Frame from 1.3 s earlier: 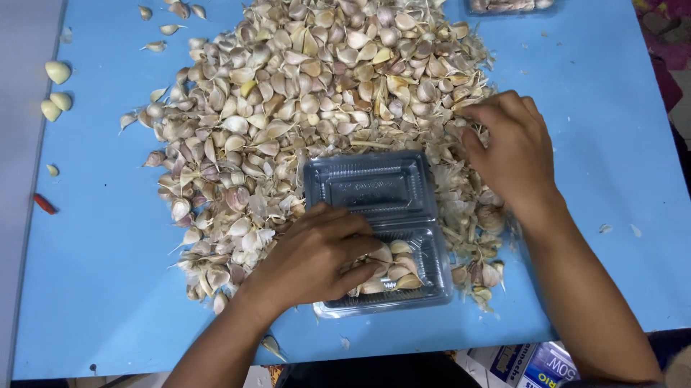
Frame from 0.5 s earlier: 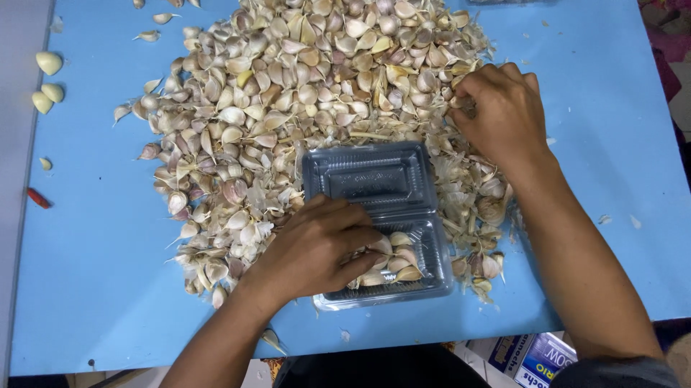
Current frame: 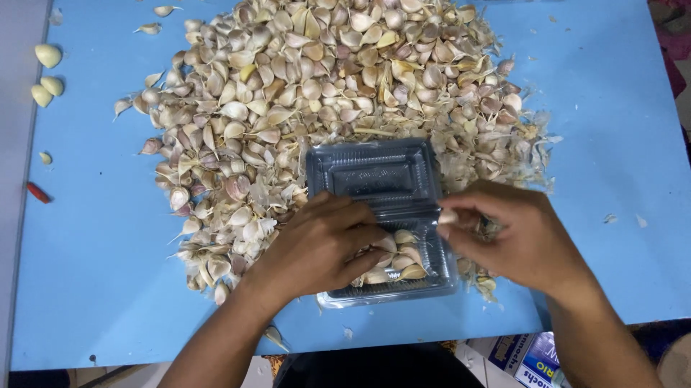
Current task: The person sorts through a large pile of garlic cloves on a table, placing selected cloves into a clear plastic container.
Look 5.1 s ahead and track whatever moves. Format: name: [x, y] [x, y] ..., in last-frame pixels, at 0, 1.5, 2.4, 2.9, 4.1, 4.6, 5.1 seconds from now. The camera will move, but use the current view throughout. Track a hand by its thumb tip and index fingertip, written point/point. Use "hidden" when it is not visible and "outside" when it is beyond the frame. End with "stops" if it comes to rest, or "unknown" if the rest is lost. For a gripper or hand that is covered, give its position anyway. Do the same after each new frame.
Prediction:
pinkish garlic clove: [447, 217] [423, 238] stops
small tan garlic clove: hidden hidden [465, 127] [441, 218] [428, 256] stops
right hand: [442, 233]/[436, 206] [480, 136]/[482, 123] [473, 133]/[469, 113] [444, 227]/[432, 208] [435, 263]/[426, 255] [493, 154]/[488, 145] [486, 101]/[490, 69]

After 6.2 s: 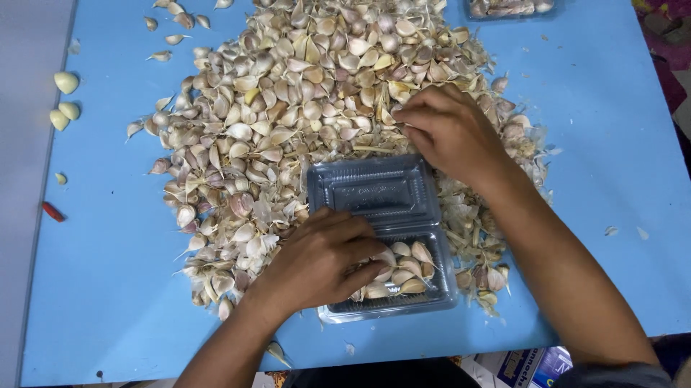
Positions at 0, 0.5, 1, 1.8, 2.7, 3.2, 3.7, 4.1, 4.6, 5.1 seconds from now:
slender pale garlic clove: hidden hidden [439, 180] [431, 283] stops
left hand: [385, 265]/[384, 256] [381, 266]/[378, 259] [383, 263]/[382, 261] [389, 266]/[383, 255] [388, 266]/[384, 255] [385, 265]/[380, 257] [376, 261]/[373, 257] [317, 197]/[317, 198] [284, 183]/[283, 163] [284, 186]/[283, 164]
right hand: [405, 131]/[393, 116] [395, 122]/[385, 120] [454, 187]/[445, 174] [438, 291]/[435, 292] [423, 288]/[427, 285] [421, 277]/[417, 268] [369, 156]/[366, 144] [342, 128]/[342, 120] [327, 128]/[320, 104] [315, 136]/[310, 116]

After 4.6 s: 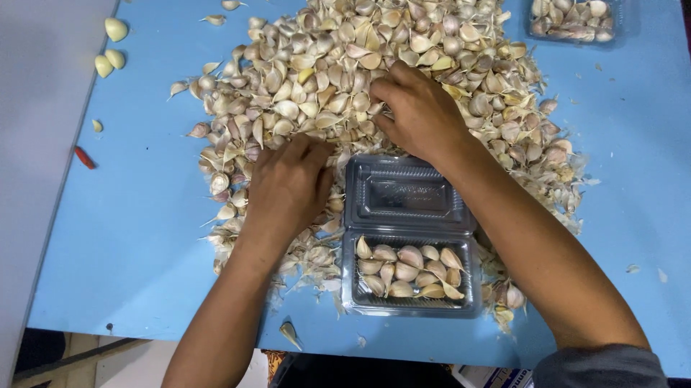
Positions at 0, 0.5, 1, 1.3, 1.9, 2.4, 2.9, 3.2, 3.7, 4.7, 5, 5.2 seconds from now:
yellowish garlic clove: hidden hidden hidden hidden [403, 139] [412, 255] [365, 283] stops
left hand: [329, 169]/[332, 149] [329, 172]/[332, 150] [331, 175]/[332, 152] [329, 179]/[329, 152] [329, 183]/[330, 155] [330, 183]/[332, 154] [331, 177]/[331, 150] [332, 178]/[332, 150] [337, 174]/[341, 161] [374, 215]/[357, 169] stops
right hand: [376, 121]/[375, 96] [363, 127]/[361, 106] [362, 133]/[363, 120] [359, 139]/[365, 130] [401, 151]/[398, 133] [417, 266]/[419, 263] [361, 317]/[367, 293] [373, 297]/[370, 292] [447, 236]/[459, 206] [460, 243]/[480, 191] [459, 246]/[480, 191] [458, 248]/[479, 192]

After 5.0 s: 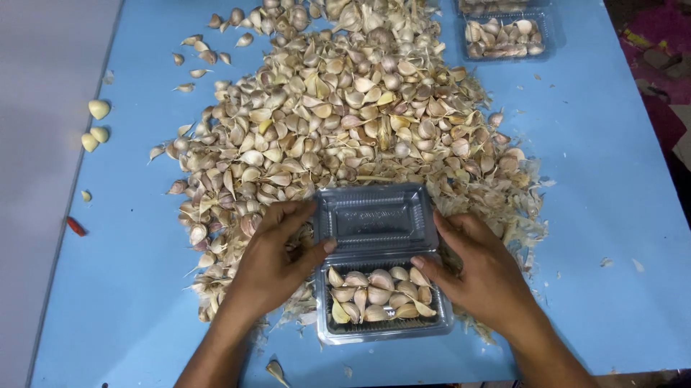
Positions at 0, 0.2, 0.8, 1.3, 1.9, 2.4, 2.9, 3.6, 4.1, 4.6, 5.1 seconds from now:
clear plastic clamshell container: [380, 260] [380, 260] [380, 259] [378, 257] [379, 259] [389, 257] [394, 246] [476, 132] [518, 15] [507, 7] [505, 8]
pinkish garlic clove: [418, 276] [418, 276] [418, 276] [418, 278] [422, 279] [434, 281] [439, 268] [520, 150] [554, 27] [542, 21] hidden
small tan garlic clove: [424, 294] [424, 294] [424, 294] [424, 296] [428, 296] [440, 300] [442, 286] [522, 170] [557, 41] [543, 32] hidden
slender pale garlic clove: [424, 309] [424, 309] [424, 309] [424, 311] [426, 313] [439, 317] [440, 304] [525, 185] [559, 52] [545, 41] [547, 39]
yellowish garlic clove: [340, 313] [340, 313] [340, 313] [337, 315] [339, 314] [346, 314] [345, 295] [423, 182] [480, 52] [474, 48] [478, 45]
left hand: [329, 247]/[314, 203] [327, 245]/[315, 205] [321, 248]/[322, 237] [318, 248]/[319, 254] [312, 242]/[315, 245] [322, 273]/[336, 254] [329, 279]/[348, 245] [415, 158]/[422, 134] [477, 26]/[470, 13] [475, 19]/outside [478, 9]/outside
right hand: [421, 264]/[432, 209] [420, 266]/[432, 209] [434, 252]/[435, 251] [439, 234]/[433, 245] [435, 249]/[430, 254] [454, 229]/[446, 246] [463, 221]/[455, 230] [544, 117]/[537, 107] outside outside outside

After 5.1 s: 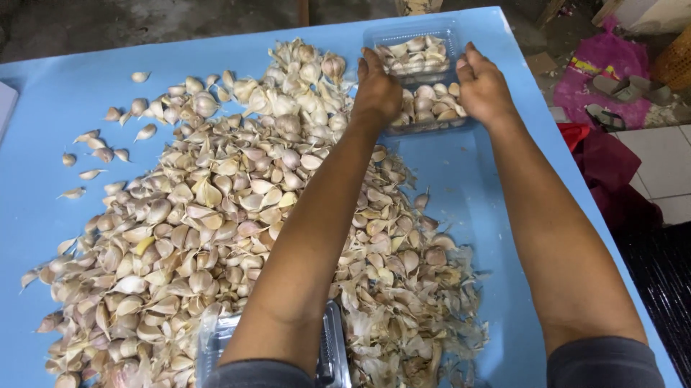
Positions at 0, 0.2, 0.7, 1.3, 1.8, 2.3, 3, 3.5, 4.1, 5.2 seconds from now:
clear plastic clamshell container: [419, 79] [420, 78] [409, 98] stops
reddish-brown garlic clove: hidden hidden hidden hidden hidden hidden [134, 363] [131, 362] outside outside
left hand: [387, 85]/[363, 48] [389, 77]/[363, 45] [374, 144]/[343, 86] [168, 372]/[168, 355] [153, 378]/[154, 360] [135, 369]/[144, 347] outside/[130, 356] outside/[116, 363] outside outside
right hand: [461, 59]/[469, 41] [462, 58]/[471, 39] [446, 107]/[489, 58] [380, 346]/[368, 306] [383, 349]/[371, 317] [392, 345]/[381, 321] [388, 344]/[383, 321] outside/[270, 368] outside outside

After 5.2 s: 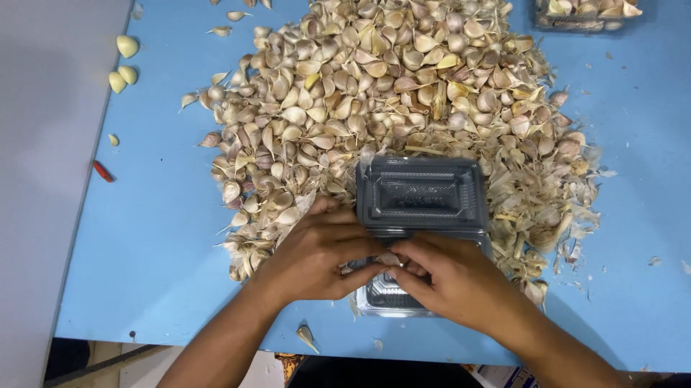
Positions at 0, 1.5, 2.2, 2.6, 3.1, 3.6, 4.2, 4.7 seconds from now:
whitish garlic clove: hidden hidden [321, 142] [319, 147] [314, 150] [346, 189] [412, 266] [387, 277]
left hand: [391, 268]/[393, 255] [287, 164]/[283, 142] [313, 161]/[313, 142] [318, 164]/[315, 145] [321, 160]/[319, 142] [351, 196]/[350, 182] [398, 263]/[400, 254] [393, 258]/[389, 260]
right hand: [392, 273]/[392, 258] [378, 187]/[371, 171] [338, 148]/[334, 133] [336, 152]/[330, 138] [341, 151]/[335, 142] [370, 202]/[359, 186] [415, 280]/[415, 257] [384, 290]/[387, 273]

